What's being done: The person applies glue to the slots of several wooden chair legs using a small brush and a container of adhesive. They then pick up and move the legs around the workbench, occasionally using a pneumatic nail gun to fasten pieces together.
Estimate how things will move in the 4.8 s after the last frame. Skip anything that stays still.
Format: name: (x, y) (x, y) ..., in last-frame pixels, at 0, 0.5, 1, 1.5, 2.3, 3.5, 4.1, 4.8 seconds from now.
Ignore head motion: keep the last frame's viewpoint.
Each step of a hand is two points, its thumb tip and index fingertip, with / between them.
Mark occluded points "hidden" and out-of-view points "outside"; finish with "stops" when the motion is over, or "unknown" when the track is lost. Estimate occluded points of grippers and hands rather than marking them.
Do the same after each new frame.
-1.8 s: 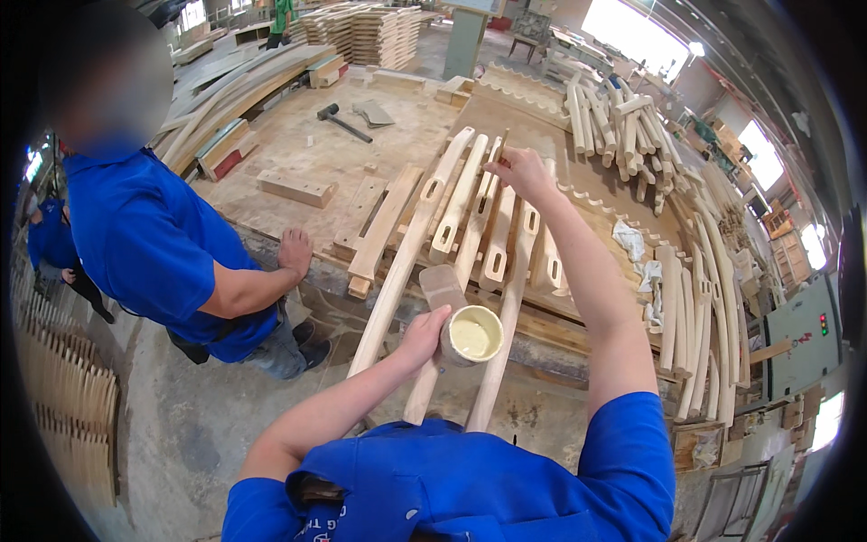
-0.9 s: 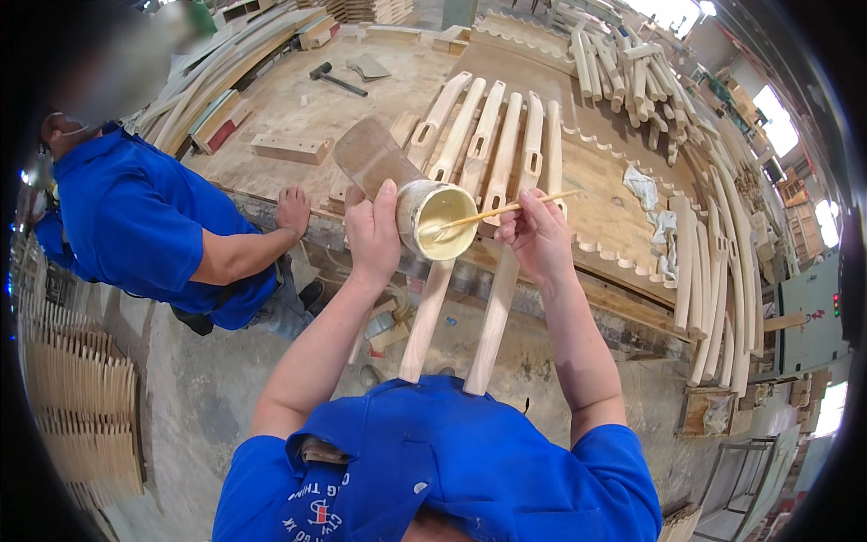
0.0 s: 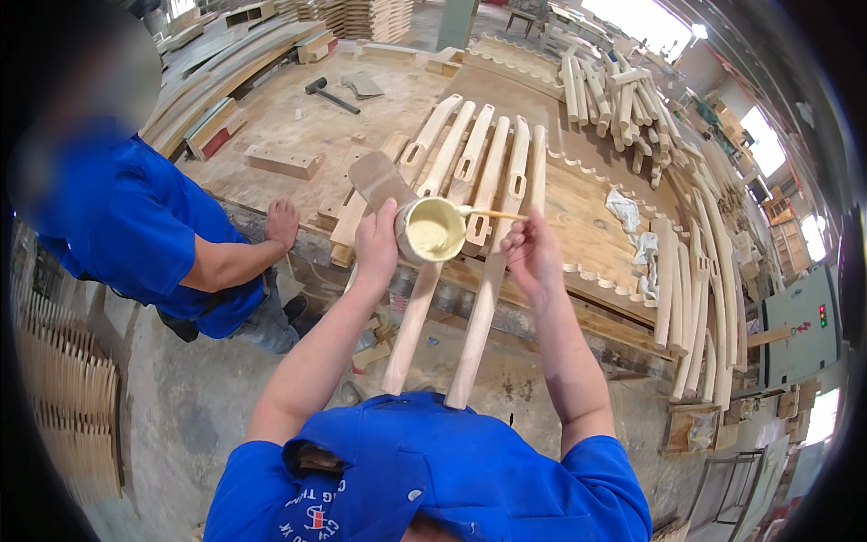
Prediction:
glue cup with brown flat tab: (431, 229) (460, 287) (471, 280) (473, 281) (475, 274) (468, 222) (478, 235) (503, 325)
thin wooden glue brush: (507, 215) (523, 182) (493, 183) (499, 181) (509, 192) (531, 222) (554, 197) (540, 156)
left hand: (388, 201)/(403, 217) (436, 251)/(457, 260) (447, 246)/(467, 249) (450, 244)/(472, 250) (448, 243)/(467, 247) (427, 189)/(435, 209) (438, 208)/(450, 222) (475, 292)/(482, 298)
right hand: (532, 211)/(527, 218) (514, 178)/(524, 190) (484, 186)/(494, 192) (488, 182)/(499, 184) (505, 193)/(513, 187) (558, 217)/(554, 228) (578, 188)/(572, 201) (536, 144)/(542, 151)

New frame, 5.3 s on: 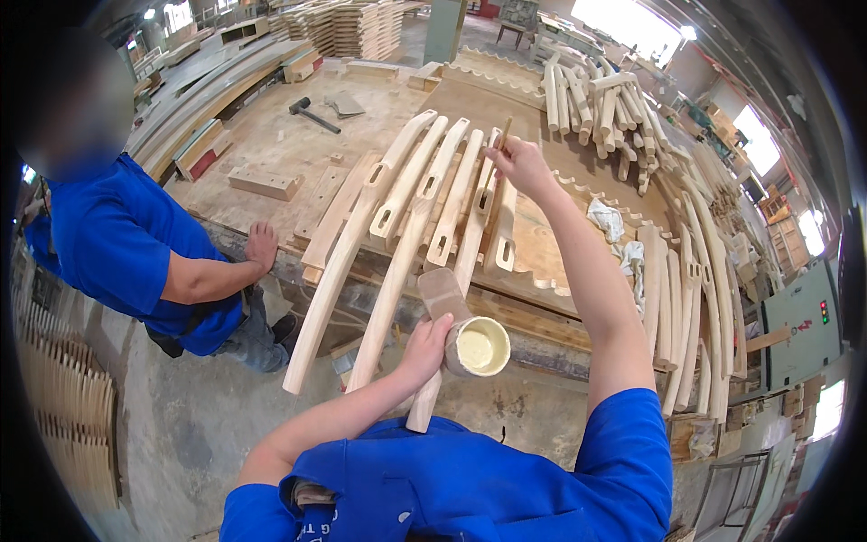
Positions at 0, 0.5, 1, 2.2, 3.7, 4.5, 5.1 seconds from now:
glue cup with brown flat tab: (477, 346) (481, 344) (480, 343) (442, 254) (488, 331) (504, 301) (503, 295)
thin wooden glue brush: (494, 161) (499, 161) (504, 163) (508, 265) (541, 212) (538, 223) (533, 219)
left hand: (445, 316)/(455, 323) (447, 315)/(458, 327) (448, 315)/(455, 319) (394, 227)/(406, 231) (460, 292)/(478, 304) (476, 268)/(495, 272) (472, 264)/(490, 265)
right hand: (485, 150)/(496, 159) (489, 151)/(501, 160) (496, 159)/(512, 159) (539, 262)/(537, 261) (531, 214)/(540, 215) (529, 222)/(533, 228) (523, 216)/(528, 226)

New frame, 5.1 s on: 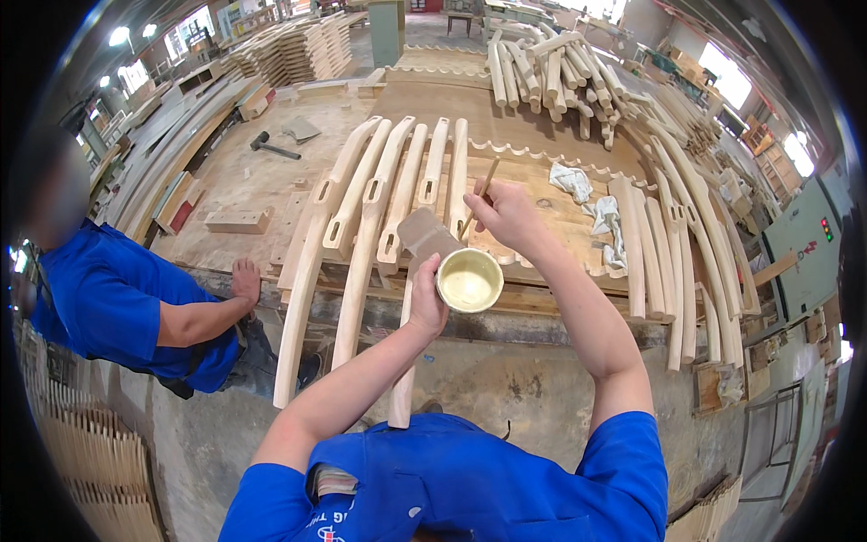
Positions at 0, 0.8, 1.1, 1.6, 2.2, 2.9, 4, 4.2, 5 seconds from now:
glue cup with brown flat tab: (469, 279) (374, 272) (324, 271) (262, 296) (288, 284) (300, 275) (289, 315) stops
thin wooden glue brush: (480, 196) (484, 164) (375, 230) (302, 316) (315, 291) (367, 187) (364, 188) (371, 182) (371, 175)
left hand: (431, 255)/(450, 252) (329, 245)/(354, 248) (274, 248)/(299, 267) (220, 282)/(243, 298) (248, 272)/(270, 279) (265, 267)/(277, 263) (258, 304)/(272, 300) (259, 307)/(272, 302) (260, 306)/(272, 307)
right hand: (468, 196)/(478, 205) (477, 166)/(467, 165) (364, 231)/(362, 240) (319, 315)/(312, 314) (330, 291)/(331, 284) (384, 186)/(391, 186) (378, 184)/(387, 184) (388, 176)/(397, 177) (388, 174)/(398, 174)

